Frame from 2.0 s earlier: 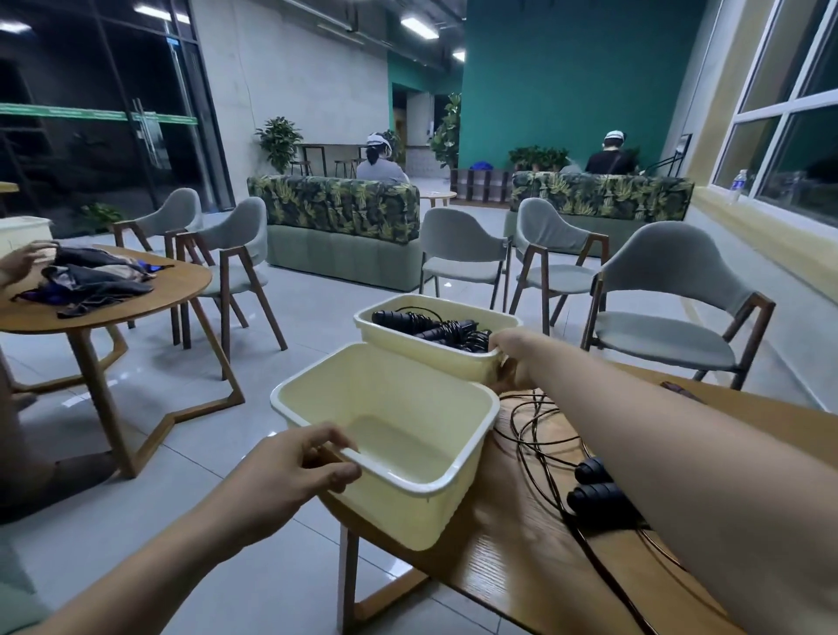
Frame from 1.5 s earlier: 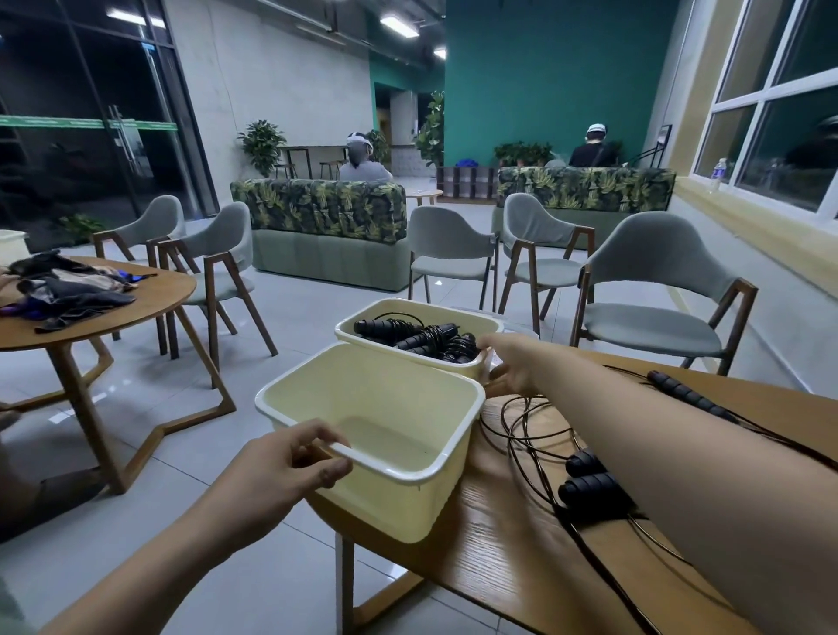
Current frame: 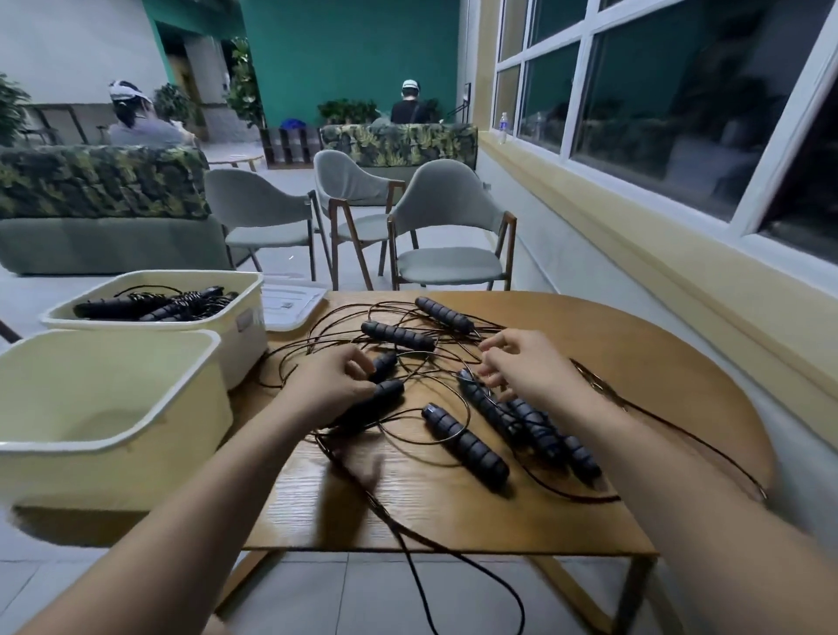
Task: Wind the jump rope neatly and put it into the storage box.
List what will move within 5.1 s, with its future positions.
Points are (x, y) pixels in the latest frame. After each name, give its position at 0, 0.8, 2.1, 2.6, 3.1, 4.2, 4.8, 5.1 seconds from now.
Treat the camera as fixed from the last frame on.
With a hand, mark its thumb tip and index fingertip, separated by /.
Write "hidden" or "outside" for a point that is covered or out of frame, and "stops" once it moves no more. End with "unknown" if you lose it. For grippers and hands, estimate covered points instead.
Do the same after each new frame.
black jump rope with paired foam handles: (375, 393) (381, 356) (497, 400) (521, 395) (524, 366) (542, 368) (533, 372) (528, 364)
left hand: (383, 391)/(375, 375) (387, 382)/(377, 357) (489, 389)/(469, 351) (472, 406)/(483, 361) (476, 317)/(489, 313) (479, 318)/(501, 308) (449, 307)/(448, 326) (483, 315)/(481, 340)
right hand: (495, 353)/(482, 354) (470, 386)/(461, 381) (508, 346)/(488, 353) (487, 380)/(491, 363) (502, 368)/(488, 351) (528, 355)/(501, 339) (522, 360)/(498, 345) (525, 347)/(477, 349)

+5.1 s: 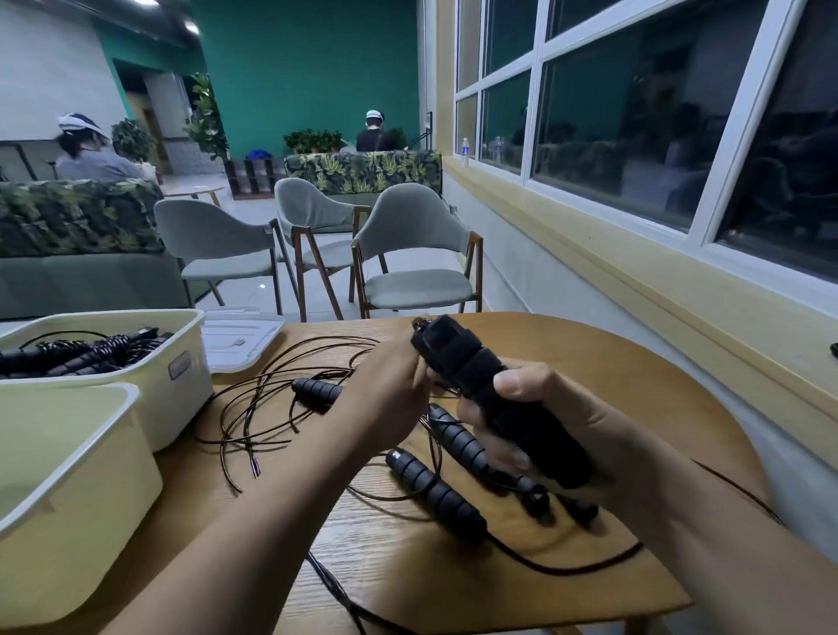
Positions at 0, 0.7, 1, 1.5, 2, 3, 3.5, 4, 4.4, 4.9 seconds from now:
black jump rope with paired foam handles: (498, 398) (490, 377) (505, 376) (495, 399) (487, 451) (491, 358) (493, 428) (510, 445) (495, 382) (509, 346)
left hand: (442, 348)/(442, 375) (463, 389)/(450, 410) (452, 395)/(433, 412) (443, 380)/(425, 401) (468, 418)/(427, 402) (449, 368)/(440, 398) (466, 406)/(442, 411) (477, 399)/(435, 403) (437, 342)/(449, 371) (463, 380)/(447, 393)
right hand: (486, 390)/(435, 390) (468, 377)/(456, 373) (476, 382)/(470, 374) (468, 433)/(462, 408) (500, 509)/(468, 470) (465, 383)/(476, 300) (473, 468)/(434, 395) (528, 502)/(446, 446) (496, 419)/(456, 389) (481, 364)/(509, 312)

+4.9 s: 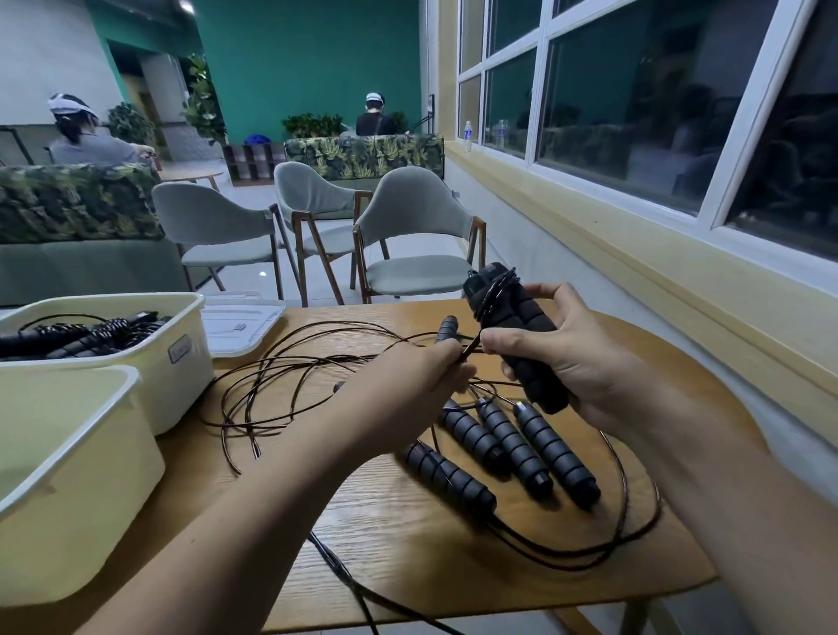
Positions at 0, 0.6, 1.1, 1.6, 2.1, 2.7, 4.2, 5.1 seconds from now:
black jump rope with paired foam handles: (516, 327) (510, 357) (496, 424) (482, 380) (487, 333) (499, 311) (488, 405) (502, 328)
left hand: (468, 363)/(451, 375) (462, 352)/(450, 379) (467, 364)/(433, 375) (445, 355)/(434, 379) (444, 340)/(448, 356) (445, 335)/(434, 349) (454, 328)/(431, 349) (471, 351)/(459, 364)
right hand: (487, 345)/(515, 293) (478, 385)/(499, 335) (493, 468)/(454, 401) (477, 407)/(433, 368) (454, 344)/(481, 295) (464, 329)/(503, 280) (493, 435)/(442, 391) (482, 333)/(490, 307)

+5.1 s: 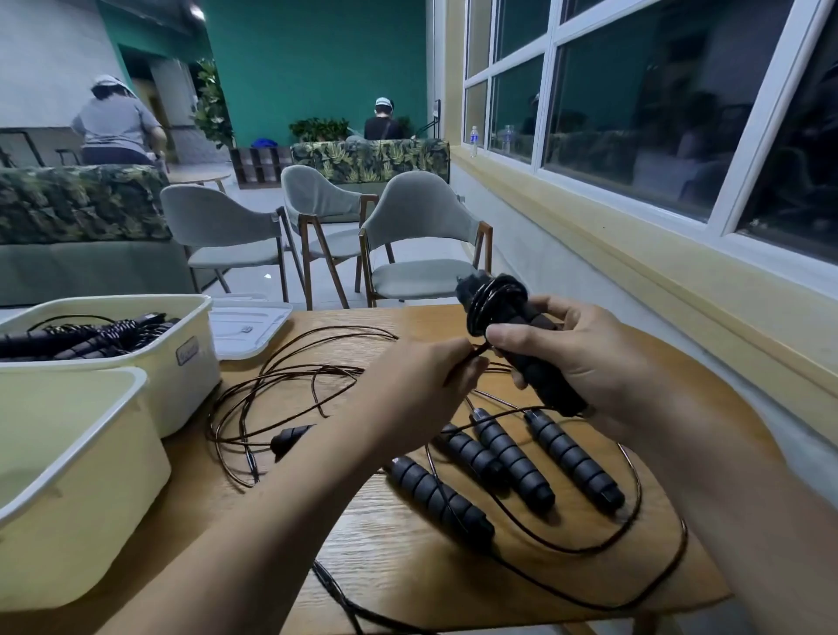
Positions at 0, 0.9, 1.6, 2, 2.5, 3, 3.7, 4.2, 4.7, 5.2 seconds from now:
black jump rope with paired foam handles: (516, 334) (470, 427) (503, 353) (517, 322) (509, 327) (495, 379) (496, 416) (502, 318) (502, 306) (494, 314)
left hand: (483, 357)/(471, 371) (472, 389)/(454, 376) (454, 344)/(467, 387) (476, 354)/(468, 381) (475, 370)/(460, 381) (471, 374)/(453, 379) (480, 357)/(463, 363) (444, 334)/(447, 352) (475, 357)/(459, 375) (474, 365)/(467, 380)
right hand: (497, 339)/(503, 313) (455, 467)/(434, 404) (521, 364)/(477, 350) (511, 337)/(515, 316) (492, 345)/(534, 317) (457, 406)/(488, 370) (534, 436)/(499, 393) (530, 329)/(477, 314) (511, 319)/(508, 286) (495, 323)/(509, 293)

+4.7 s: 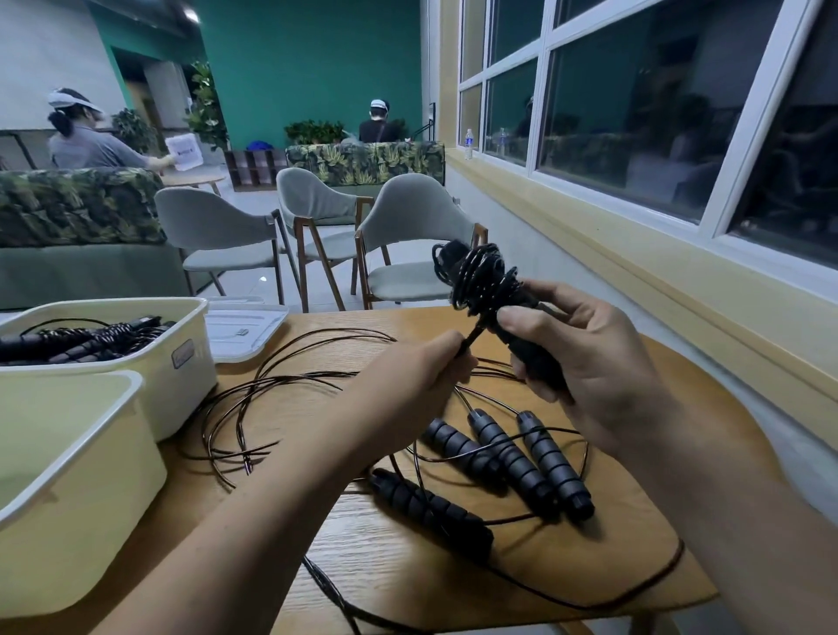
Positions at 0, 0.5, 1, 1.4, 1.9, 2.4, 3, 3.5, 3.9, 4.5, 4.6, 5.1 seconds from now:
black jump rope with paired foam handles: (498, 308) (490, 316) (508, 292) (510, 279) (456, 269) (464, 294) (466, 315) (471, 318) (481, 311) (490, 305) (493, 302) (500, 304)
black jump rope with loose cord: hidden hidden (349, 450) (378, 452) (354, 462) (354, 462) (382, 473) (413, 429) (392, 382) (443, 422) (439, 416) (453, 416)
left hand: (471, 358)/(456, 376) (471, 366)/(464, 380) (450, 375)/(441, 368) (435, 380)/(433, 342) (422, 374)/(409, 341) (388, 357)/(385, 340) (392, 448)/(410, 435) (412, 435)/(415, 412) (395, 367)/(361, 341) (445, 458)/(443, 386) (434, 444)/(436, 387) (425, 406)/(434, 386)
right hand: (507, 320)/(503, 287) (491, 324)/(504, 294) (511, 303)/(516, 274) (514, 287)/(516, 263) (454, 277)/(467, 248) (463, 308)/(477, 275) (462, 327)/(476, 296) (468, 325)/(480, 299) (490, 312)/(464, 308) (496, 302)/(473, 301) (500, 297)/(477, 299) (500, 300)/(488, 304)

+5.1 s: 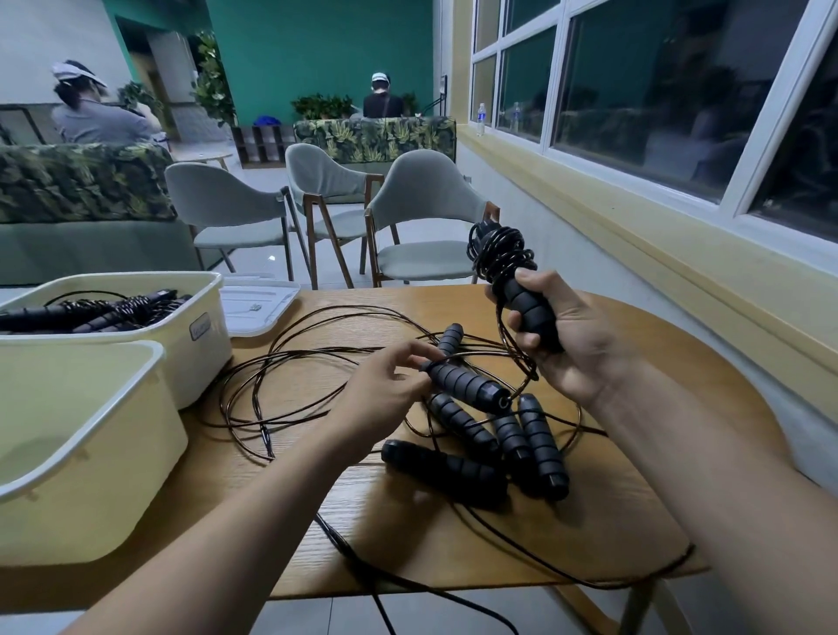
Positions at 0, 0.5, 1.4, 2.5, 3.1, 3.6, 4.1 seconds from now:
black jump rope with paired foam handles: (513, 280) (527, 282) (522, 284) (489, 307) (476, 315) (473, 324) (478, 330)
black jump rope with loose cord: (467, 385) (477, 384) (446, 487) (457, 365) (448, 377) (443, 365) (446, 361)
left hand: (437, 380)/(446, 360) (425, 397)/(439, 359) (474, 468)/(443, 451) (439, 368)/(455, 343) (440, 394)/(464, 356) (438, 368)/(441, 340) (437, 346)/(426, 323)
right hand: (514, 275)/(502, 280) (526, 277)/(515, 284) (519, 282)/(517, 286) (484, 304)/(497, 298) (472, 314)/(482, 302) (467, 328)/(483, 302) (471, 332)/(489, 311)

